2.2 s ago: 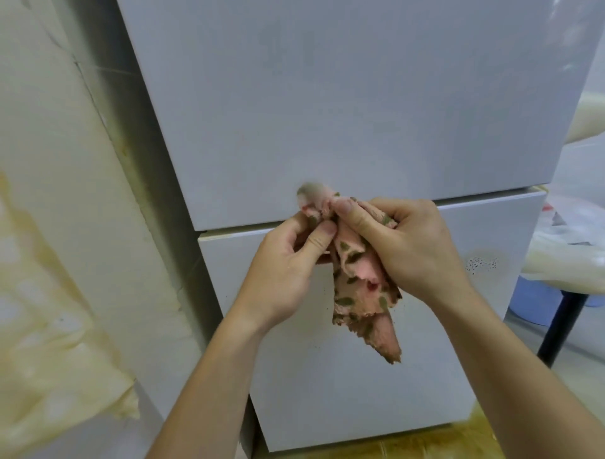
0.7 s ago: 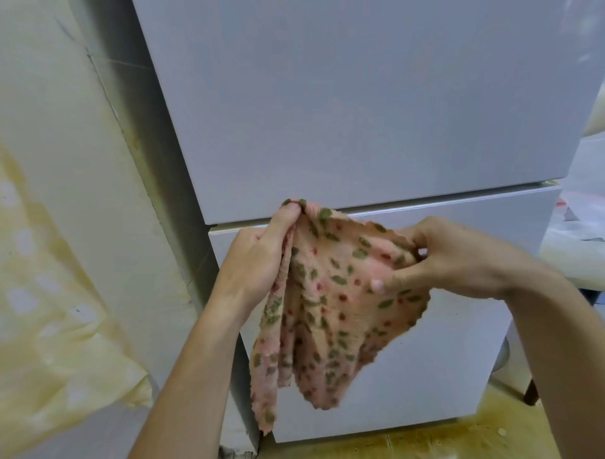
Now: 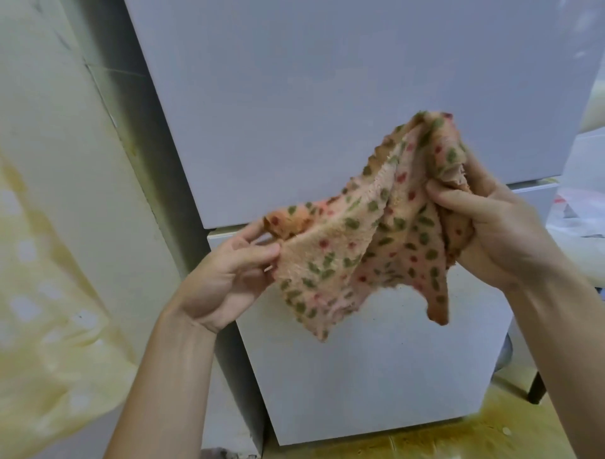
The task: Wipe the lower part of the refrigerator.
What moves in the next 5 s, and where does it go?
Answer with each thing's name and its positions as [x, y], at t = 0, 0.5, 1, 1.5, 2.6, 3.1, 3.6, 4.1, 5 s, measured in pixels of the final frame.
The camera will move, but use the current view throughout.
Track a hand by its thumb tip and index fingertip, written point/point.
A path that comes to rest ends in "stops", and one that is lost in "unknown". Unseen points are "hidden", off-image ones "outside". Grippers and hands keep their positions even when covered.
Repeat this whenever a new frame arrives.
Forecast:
pink floral cleaning cloth: [378, 232] [361, 266] [356, 262] [335, 281] [372, 314] [335, 254] [326, 256] [324, 255] [321, 290]
left hand: [283, 250]/[300, 220] [250, 219]/[255, 194] [265, 263]/[277, 247] [246, 234]/[259, 242] [368, 274]/[375, 281] [325, 227]/[328, 195] [288, 210]/[266, 198] [285, 216]/[271, 225] [293, 232]/[295, 241]
right hand: [428, 192]/[416, 142] [419, 195]/[435, 187] [419, 214]/[416, 198] [433, 248]/[428, 236] [368, 200]/[376, 213] [402, 193]/[342, 251] [363, 215]/[370, 185] [348, 236]/[362, 239] [309, 255]/[332, 253]

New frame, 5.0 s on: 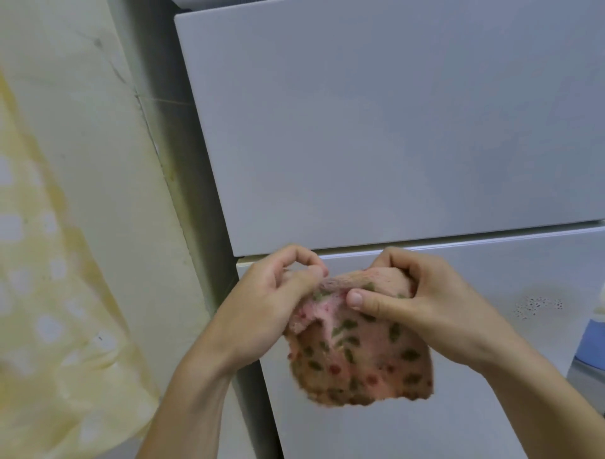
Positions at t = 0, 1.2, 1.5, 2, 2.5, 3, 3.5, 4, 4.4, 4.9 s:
pink floral cleaning cloth: [359, 336] [295, 188] [272, 125] [375, 170] [417, 197] [540, 60] [546, 213] outside outside [499, 186]
left hand: [330, 269]/[331, 278] [204, 178]/[195, 139] [190, 177]/[185, 133] [278, 197]/[245, 153] [320, 189]/[296, 138] [350, 184]/[313, 134] [366, 182]/[334, 128] [384, 181]/[339, 128] [386, 179]/[339, 126] [358, 206]/[333, 154]
right hand: [348, 296]/[371, 294] [251, 202]/[266, 147] [227, 139]/[237, 80] [344, 176]/[351, 128] [385, 209]/[391, 162] [507, 71]/[535, 10] [510, 222]/[522, 179] [586, 122]/outside [604, 138]/outside [476, 194]/[506, 154]

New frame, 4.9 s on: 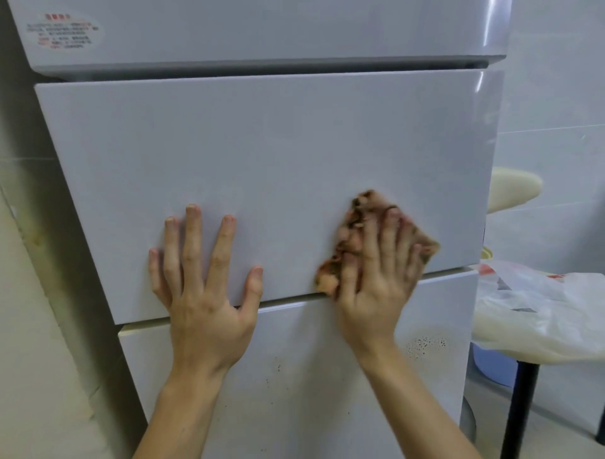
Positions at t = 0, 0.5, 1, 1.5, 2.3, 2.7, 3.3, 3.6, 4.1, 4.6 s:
pink floral cleaning cloth: [373, 244] [298, 300] [238, 338] [203, 342] [208, 337] [302, 323] [176, 378] [182, 387] outside [175, 426]
left hand: [251, 265]/[220, 218] [206, 303]/[185, 256] [117, 350]/[100, 290] [113, 364]/[91, 299] [138, 344]/[101, 303] [147, 343]/[127, 297] [100, 361]/[83, 318] [114, 364]/[96, 322] [97, 399]/[47, 368] [75, 411]/[48, 370]
right hand: [356, 251]/[376, 217] [298, 303]/[282, 278] [219, 336]/[218, 316] [187, 350]/[179, 313] [206, 332]/[194, 310] [296, 323]/[285, 299] [153, 387]/[151, 353] [160, 401]/[160, 364] outside/[178, 441] [176, 436]/[153, 410]

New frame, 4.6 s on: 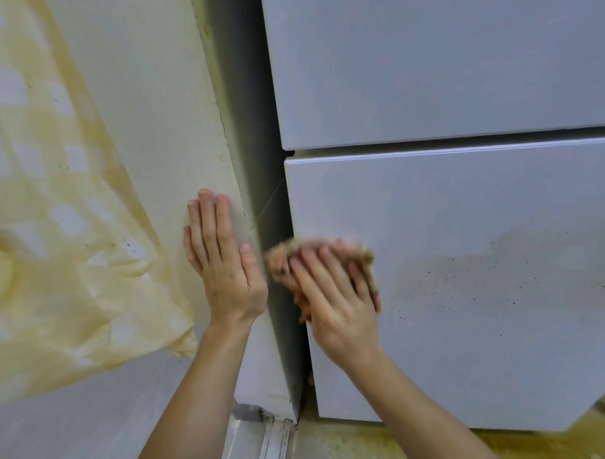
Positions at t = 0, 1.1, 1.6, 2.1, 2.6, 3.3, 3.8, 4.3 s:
pink floral cleaning cloth: [323, 274] [361, 339] [389, 256] [392, 297] [419, 302] [502, 210] [476, 320] [572, 240]
left hand: [239, 240]/[214, 198] [270, 240]/[238, 203] [293, 238]/[259, 199] [311, 244]/[297, 201] [332, 247]/[312, 200] [383, 247]/[374, 198] [413, 251]/[401, 199] [442, 238]/[438, 187]
right hand: [321, 285]/[304, 255] [373, 350]/[336, 317] [378, 259]/[375, 223] [392, 300]/[368, 266] [405, 305]/[407, 273] [500, 214]/[502, 180] [478, 325]/[459, 291] [565, 240]/[555, 213]

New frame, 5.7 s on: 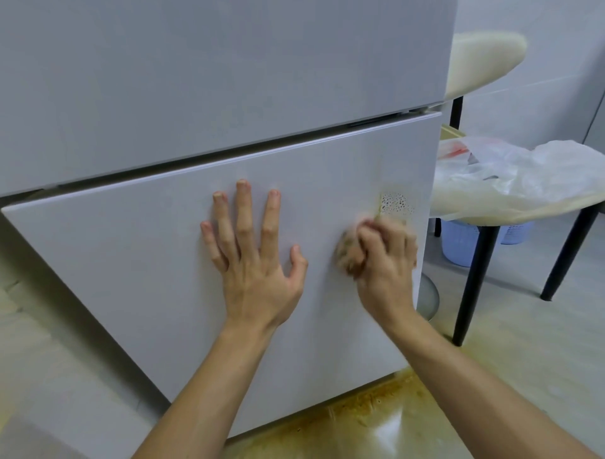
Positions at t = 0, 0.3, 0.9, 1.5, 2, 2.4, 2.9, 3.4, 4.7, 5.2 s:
pink floral cleaning cloth: [371, 248] [383, 188] [410, 177] [399, 272] [406, 201] [409, 214] [411, 268] [415, 200] [346, 239] [343, 252]
left hand: [291, 243]/[263, 189] [302, 239]/[275, 186] [307, 238]/[286, 183] [306, 236]/[287, 183] [305, 236]/[289, 187] [305, 235]/[289, 186] [305, 234]/[288, 185] [304, 238]/[287, 186] [273, 263]/[257, 213] [257, 280]/[241, 226]
right hand: [362, 248]/[357, 229] [383, 193]/[379, 169] [415, 182]/[405, 159] [393, 280]/[397, 249] [402, 214]/[430, 175] [398, 220]/[426, 180] [409, 267]/[420, 248] [394, 211]/[422, 171] [338, 233]/[354, 207] [337, 254]/[346, 231]

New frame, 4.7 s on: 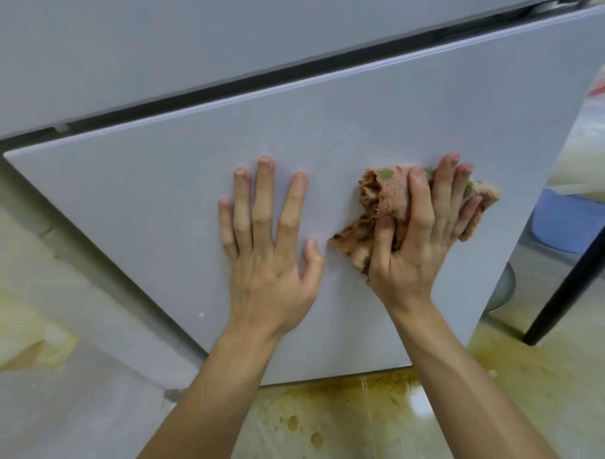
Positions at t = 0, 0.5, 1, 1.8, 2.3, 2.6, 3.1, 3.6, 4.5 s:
pink floral cleaning cloth: [406, 213] [400, 230] [386, 280] [335, 287] [299, 287] [301, 248] [251, 293] [189, 185] [142, 207]
left hand: [307, 235]/[288, 172] [287, 253]/[267, 188] [287, 256]/[265, 190] [238, 272]/[216, 194] [230, 272]/[176, 203] [200, 281]/[158, 208] [159, 294]/[120, 226] [173, 289]/[94, 225] [139, 289]/[64, 226]
right hand: [397, 205]/[425, 170] [392, 231]/[409, 203] [385, 282]/[379, 269] [341, 280]/[330, 269] [306, 278]/[297, 266] [307, 245]/[293, 227] [253, 288]/[248, 275] [206, 177]/[193, 160] [141, 207]/[146, 185]

